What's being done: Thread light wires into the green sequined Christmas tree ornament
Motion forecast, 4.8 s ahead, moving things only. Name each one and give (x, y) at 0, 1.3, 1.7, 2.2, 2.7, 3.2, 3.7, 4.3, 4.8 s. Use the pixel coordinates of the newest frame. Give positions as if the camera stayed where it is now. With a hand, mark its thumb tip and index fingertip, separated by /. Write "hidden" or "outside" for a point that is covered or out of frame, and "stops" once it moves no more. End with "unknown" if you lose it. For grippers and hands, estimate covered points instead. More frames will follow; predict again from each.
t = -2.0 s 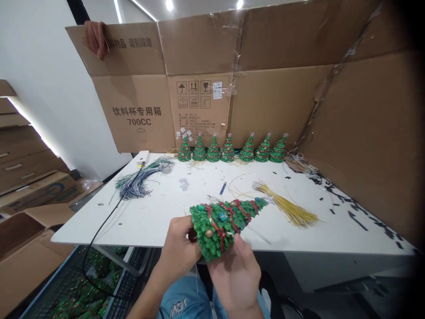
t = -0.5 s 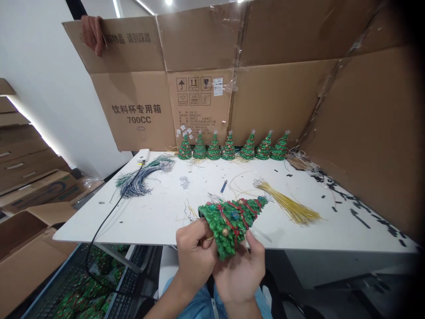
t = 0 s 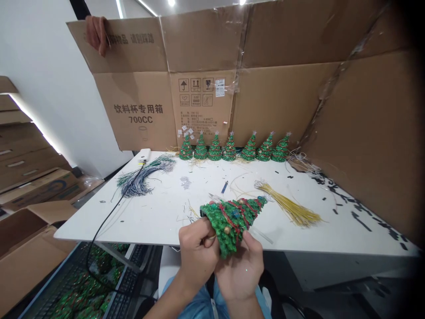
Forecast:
green sequined Christmas tree ornament: (230, 222) (235, 223) (237, 230) (232, 234) (233, 237) (230, 235) stops
left hand: (214, 231)/(204, 249) (224, 245)/(221, 260) (209, 238)/(196, 257) (217, 242)/(195, 257) (219, 243)/(194, 258) (220, 242)/(193, 256) (224, 243)/(198, 254) (226, 245)/(204, 255) (227, 246)/(205, 260)
right hand: (242, 228)/(229, 223) (254, 226)/(240, 219) (257, 242)/(243, 230) (247, 253)/(235, 234) (250, 253)/(235, 223) (243, 254)/(228, 219) (235, 253)/(229, 221) (237, 248)/(228, 221) (238, 248)/(228, 217)

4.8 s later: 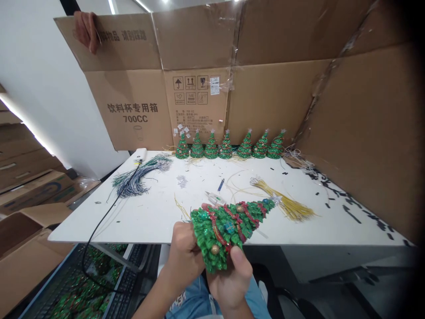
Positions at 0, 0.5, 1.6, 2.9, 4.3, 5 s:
green sequined Christmas tree ornament: (225, 229) (228, 229) (226, 225) (226, 231) (223, 221) (224, 226)
thin yellow and white light wires: hidden hidden (208, 230) hidden (198, 237) hidden
left hand: (222, 242)/(201, 256) (220, 237)/(209, 257) (228, 244)/(219, 270) (220, 241)/(205, 258) (212, 235)/(208, 245) (219, 239)/(205, 250)
right hand: (232, 244)/(223, 214) (241, 235)/(221, 210) (238, 223)/(216, 209) (237, 246)/(230, 216) (239, 225)/(223, 208) (238, 236)/(227, 219)

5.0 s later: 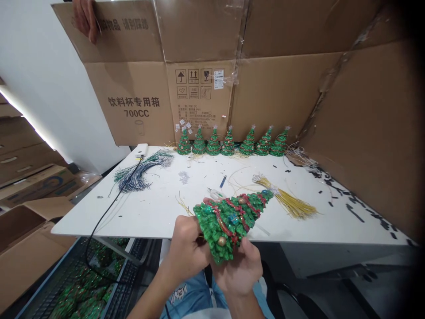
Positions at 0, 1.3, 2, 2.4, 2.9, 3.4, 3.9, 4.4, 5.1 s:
green sequined Christmas tree ornament: (228, 222) (229, 224) (230, 224) (231, 224) (230, 224) (229, 223) (229, 223) (226, 217) (240, 217)
left hand: (223, 235)/(208, 246) (229, 235)/(210, 245) (229, 236)/(213, 247) (229, 236)/(211, 245) (226, 232)/(209, 241) (229, 231)/(216, 239) (229, 232)/(216, 239) (221, 222)/(212, 232) (228, 233)/(232, 237)
right hand: (242, 232)/(230, 215) (233, 239)/(226, 208) (233, 238)/(229, 210) (230, 238)/(230, 208) (229, 235)/(229, 209) (229, 234)/(228, 209) (229, 234)/(227, 208) (223, 226)/(225, 204) (248, 215)/(232, 198)

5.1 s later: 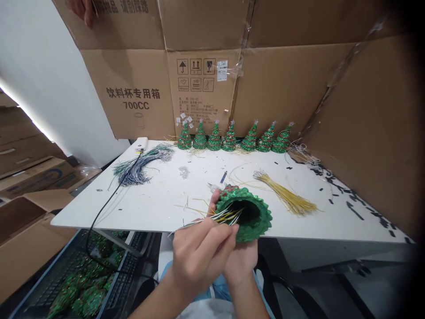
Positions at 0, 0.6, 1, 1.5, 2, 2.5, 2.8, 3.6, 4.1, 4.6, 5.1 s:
green sequined Christmas tree ornament: (242, 213) (235, 210) (230, 210) (231, 214) (233, 224) (232, 226) (232, 227) (228, 219) (228, 222) (221, 211) (215, 202)
left hand: (229, 229)/(233, 233) (231, 240)/(236, 241) (214, 220)/(216, 240) (217, 222)/(217, 239) (231, 231)/(225, 247) (234, 238)/(228, 247) (234, 242)/(221, 251) (228, 232)/(212, 246) (230, 234)/(218, 246) (217, 215)/(211, 231) (212, 205)/(212, 208)
right hand: (250, 211)/(233, 194) (254, 205)/(230, 193) (244, 216)/(226, 209) (245, 220)/(228, 210) (242, 242)/(230, 214) (237, 247)/(230, 209) (239, 252)/(225, 209) (236, 236)/(221, 208) (236, 238)/(222, 202) (238, 218)/(217, 199) (232, 209)/(237, 191)

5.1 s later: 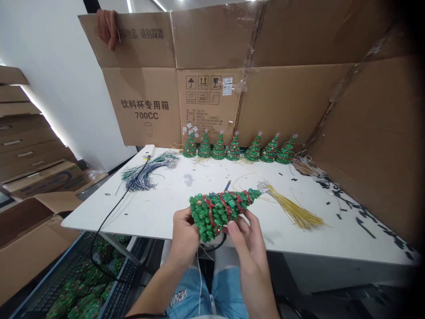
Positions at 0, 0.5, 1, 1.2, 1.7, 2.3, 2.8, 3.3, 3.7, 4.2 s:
green sequined Christmas tree ornament: (219, 212) (221, 216) (218, 217) (220, 218) (221, 216) (222, 217) (219, 216) (223, 214) stops
left hand: (216, 214)/(216, 217) (219, 223)/(215, 234) (221, 224)/(212, 236) (221, 225)/(210, 237) (222, 221)/(217, 232) (218, 221)/(214, 232) (219, 220)/(220, 225) (221, 221)/(219, 228) (224, 221)/(224, 220) (228, 222)/(229, 222)

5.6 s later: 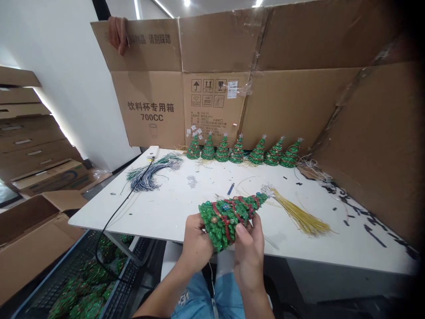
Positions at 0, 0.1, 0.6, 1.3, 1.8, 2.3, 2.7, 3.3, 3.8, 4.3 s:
green sequined Christmas tree ornament: (228, 219) (228, 219) (228, 222) (229, 221) (230, 222) (229, 221) (229, 221) (227, 213) (216, 210) (212, 209)
left hand: (234, 223)/(234, 227) (230, 221)/(233, 227) (228, 228)/(234, 234) (232, 229)/(230, 233) (232, 231)/(226, 243) (228, 227)/(222, 240) (228, 227)/(223, 238) (220, 220)/(222, 228) (206, 203)/(208, 219) (214, 214)/(215, 225)
right hand: (239, 220)/(246, 202) (238, 221)/(245, 201) (242, 222)/(244, 202) (241, 223)/(248, 203) (243, 223)/(248, 203) (240, 224)/(248, 202) (241, 222)/(245, 203) (241, 214)/(246, 199) (228, 215)/(228, 205) (228, 223)/(226, 217)

